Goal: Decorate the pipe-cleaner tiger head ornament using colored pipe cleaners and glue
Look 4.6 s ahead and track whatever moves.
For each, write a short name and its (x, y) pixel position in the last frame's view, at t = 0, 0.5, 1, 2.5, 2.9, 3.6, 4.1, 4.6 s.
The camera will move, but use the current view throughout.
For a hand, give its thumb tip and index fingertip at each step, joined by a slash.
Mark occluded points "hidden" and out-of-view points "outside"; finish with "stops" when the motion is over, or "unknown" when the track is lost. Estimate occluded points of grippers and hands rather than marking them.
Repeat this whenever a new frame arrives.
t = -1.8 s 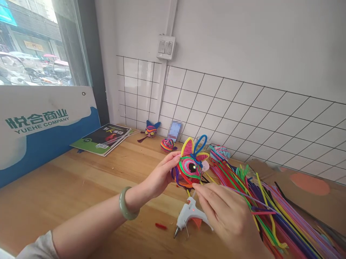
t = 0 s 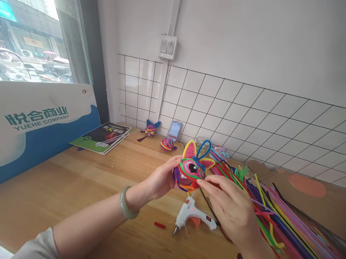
left hand: (181, 159)/(190, 160) (183, 159)/(189, 159) (180, 158)/(189, 159) (183, 162)/(196, 170) (182, 161)/(196, 169) (180, 158)/(188, 160) (180, 158)/(184, 160) (180, 158)/(182, 161)
right hand: (212, 188)/(197, 183) (214, 187)/(199, 182) (215, 187)/(201, 183) (207, 186)/(200, 178) (210, 186)/(197, 179) (209, 183)/(197, 175) (206, 182)/(196, 174) (206, 182)/(196, 176)

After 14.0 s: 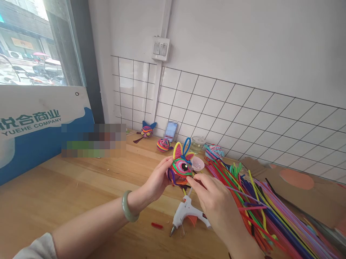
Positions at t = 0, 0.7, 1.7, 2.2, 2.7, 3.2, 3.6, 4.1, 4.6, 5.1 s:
multicolored pipe-cleaner tiger head ornament: (181, 170) (179, 168) (184, 175) (186, 176) (190, 176) (188, 176) (187, 177) (186, 177) (184, 180) (185, 185)
left hand: (174, 159)/(180, 160) (170, 157)/(180, 157) (176, 162)/(180, 163) (181, 164)/(182, 166) (181, 169)/(188, 165) (182, 171)/(186, 165) (181, 168)/(185, 165) (179, 167)/(186, 164) (179, 169)/(186, 167) (183, 172)/(189, 174)
right hand: (202, 185)/(187, 177) (194, 193)/(186, 186) (191, 185)/(195, 194) (187, 185)/(201, 194) (194, 185)/(208, 195) (193, 189)/(203, 200) (193, 192)/(202, 202) (195, 192)/(195, 197) (195, 191)/(195, 197) (194, 193)/(198, 198)

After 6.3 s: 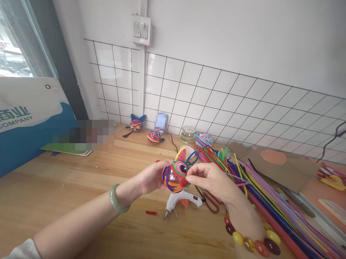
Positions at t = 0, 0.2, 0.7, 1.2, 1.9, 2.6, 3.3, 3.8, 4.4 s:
multicolored pipe-cleaner tiger head ornament: (176, 175) (175, 175) (176, 173) (177, 172) (177, 172) (174, 164) (171, 163) (175, 167) (177, 170)
left hand: (173, 163)/(180, 168) (173, 163)/(181, 167) (173, 162)/(179, 164) (172, 162)/(178, 162) (173, 162)/(179, 160) (167, 156)/(172, 152) (162, 153)/(169, 148) (168, 156)/(176, 156) (170, 158)/(179, 161)
right hand: (186, 179)/(187, 181) (186, 179)/(187, 181) (186, 177)/(187, 178) (186, 175)/(186, 177) (187, 177)/(188, 178) (186, 170)/(193, 170) (184, 175)/(191, 185) (187, 166)/(188, 171) (189, 168)/(189, 171)

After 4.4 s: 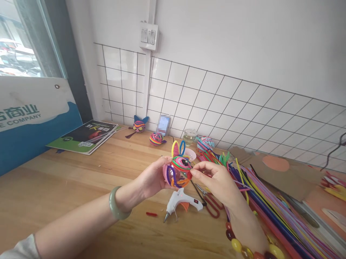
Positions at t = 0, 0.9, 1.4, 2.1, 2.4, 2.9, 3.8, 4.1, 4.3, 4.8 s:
multicolored pipe-cleaner tiger head ornament: (179, 171) (179, 170) (180, 170) (181, 170) (180, 168) (179, 166) (176, 164) (172, 159) stops
long red pipe cleaner: hidden hidden hidden hidden hidden (198, 207) (198, 209) (189, 205) (192, 202) (181, 177)
left hand: (173, 160)/(181, 163) (173, 159)/(174, 159) (174, 159)/(177, 158) (175, 160)/(178, 157) (174, 160)/(178, 156) (178, 164)/(177, 156) (173, 157)/(173, 155) (166, 151)/(169, 149) (165, 152)/(168, 148) (163, 149)/(169, 146)
right hand: (191, 170)/(191, 173) (191, 171)/(191, 174) (191, 172)/(191, 175) (191, 174)/(193, 179) (191, 174)/(191, 177) (191, 169)/(191, 170) (205, 161)/(203, 166) (209, 161)/(206, 172) (182, 176)/(181, 173) (181, 179)/(174, 175)

